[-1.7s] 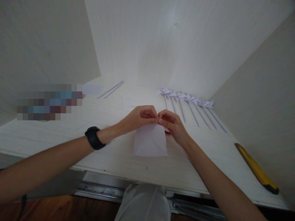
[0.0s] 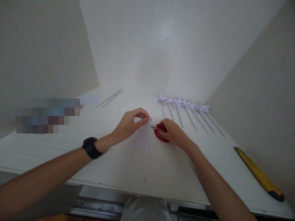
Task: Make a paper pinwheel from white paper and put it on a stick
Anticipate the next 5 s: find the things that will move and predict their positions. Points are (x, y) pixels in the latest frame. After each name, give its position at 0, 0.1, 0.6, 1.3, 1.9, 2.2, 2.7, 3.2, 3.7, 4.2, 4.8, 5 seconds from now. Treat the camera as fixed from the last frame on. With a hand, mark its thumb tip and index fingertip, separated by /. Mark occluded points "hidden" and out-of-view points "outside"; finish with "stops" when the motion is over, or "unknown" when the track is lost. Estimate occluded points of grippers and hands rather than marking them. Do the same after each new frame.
white paper square: (143, 134) (143, 134) (141, 130) (142, 129) (142, 130) (142, 130) (140, 132) (140, 132) (141, 130) (145, 128) (148, 130) (149, 130)
red-handled scissors: (159, 130) (159, 129) (162, 122) (160, 124) (158, 124) (157, 124) (157, 123) (158, 123) (160, 122) (160, 126) (164, 127) (164, 127)
left hand: (150, 118)/(149, 120) (150, 117)/(149, 119) (149, 114)/(148, 115) (148, 114)/(147, 115) (148, 115)/(149, 115) (148, 114)/(148, 115) (148, 114)/(147, 116) (149, 114)/(147, 115) (149, 113)/(147, 115) (149, 113)/(146, 114) (150, 119)/(150, 116) (150, 119)/(149, 116)
right hand: (158, 131)/(159, 129) (158, 129)/(159, 127) (155, 124)/(160, 121) (152, 124)/(156, 124) (151, 126)/(157, 125) (151, 126)/(157, 125) (152, 125)/(158, 126) (155, 125)/(159, 126) (159, 123)/(162, 126) (161, 127)/(161, 125) (161, 132)/(161, 125) (162, 132)/(161, 126)

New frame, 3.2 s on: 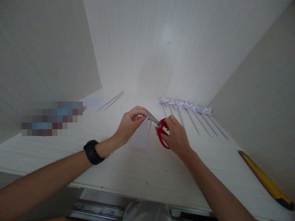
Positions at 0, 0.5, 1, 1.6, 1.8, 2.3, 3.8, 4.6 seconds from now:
white paper square: (142, 134) (144, 133) (147, 131) (150, 133) (151, 132) (152, 131) stops
red-handled scissors: (160, 126) (163, 125) (162, 128) (166, 130) (166, 129) (166, 129) (169, 142) (169, 142)
left hand: (151, 117)/(149, 118) (151, 116)/(149, 117) (151, 116)/(149, 117) (152, 122)/(152, 119) (152, 122)/(151, 119) (151, 120)/(152, 116) (148, 113)/(149, 116) (153, 128)/(152, 125)
right hand: (157, 128)/(161, 129) (161, 126)/(164, 128) (163, 130)/(163, 127) (163, 134)/(163, 128) (164, 135)/(163, 128) (164, 133)/(163, 129) (158, 126)/(161, 126) (160, 127)/(159, 124)

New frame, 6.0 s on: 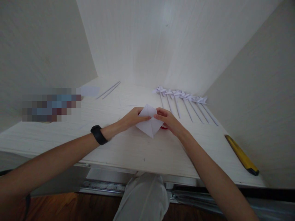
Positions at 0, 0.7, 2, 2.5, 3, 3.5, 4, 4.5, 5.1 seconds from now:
white paper square: (151, 120) (151, 121) (151, 121) (151, 120) (150, 119) (151, 120) (151, 120) (151, 119) (149, 113)
left hand: (152, 118)/(152, 116) (151, 118)/(152, 117) (152, 121)/(153, 116) (151, 121)/(153, 115) (152, 120)/(152, 115) (151, 122)/(152, 115) (152, 121)/(153, 115) (152, 120)/(154, 114) (149, 112)/(149, 108)
right hand: (153, 116)/(153, 114) (153, 117)/(154, 115) (152, 118)/(156, 114) (152, 119)/(155, 114) (153, 113)/(155, 115) (154, 112)/(156, 114) (154, 113)/(157, 113) (154, 112)/(157, 113) (161, 107)/(157, 107)

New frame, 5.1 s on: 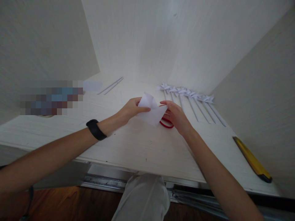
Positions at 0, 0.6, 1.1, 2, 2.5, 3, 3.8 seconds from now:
right hand: (165, 104)/(161, 105) (156, 121)/(154, 109) (154, 117)/(155, 107) (154, 111)/(157, 110) (147, 122)/(154, 106) (158, 107)/(156, 111) (155, 109)/(157, 107)

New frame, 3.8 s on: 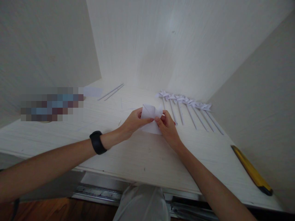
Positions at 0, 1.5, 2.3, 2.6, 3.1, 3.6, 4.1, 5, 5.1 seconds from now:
right hand: (155, 117)/(156, 115) (164, 115)/(156, 117) (157, 116)/(157, 116) (158, 114)/(158, 116) (158, 115)/(159, 117) (158, 115)/(160, 117) (158, 116)/(159, 116) (156, 118)/(157, 117) (155, 118)/(157, 117)

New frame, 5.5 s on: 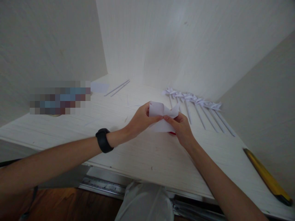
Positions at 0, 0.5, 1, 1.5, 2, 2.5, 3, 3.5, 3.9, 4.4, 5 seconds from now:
right hand: (163, 116)/(164, 116) (163, 117)/(165, 117) (166, 115)/(165, 112) (166, 115)/(166, 113) (167, 116)/(165, 113) (164, 117)/(167, 116) (164, 115)/(165, 115) (165, 115)/(166, 115) (165, 115)/(167, 114) (167, 114)/(169, 116) (167, 114)/(170, 116)

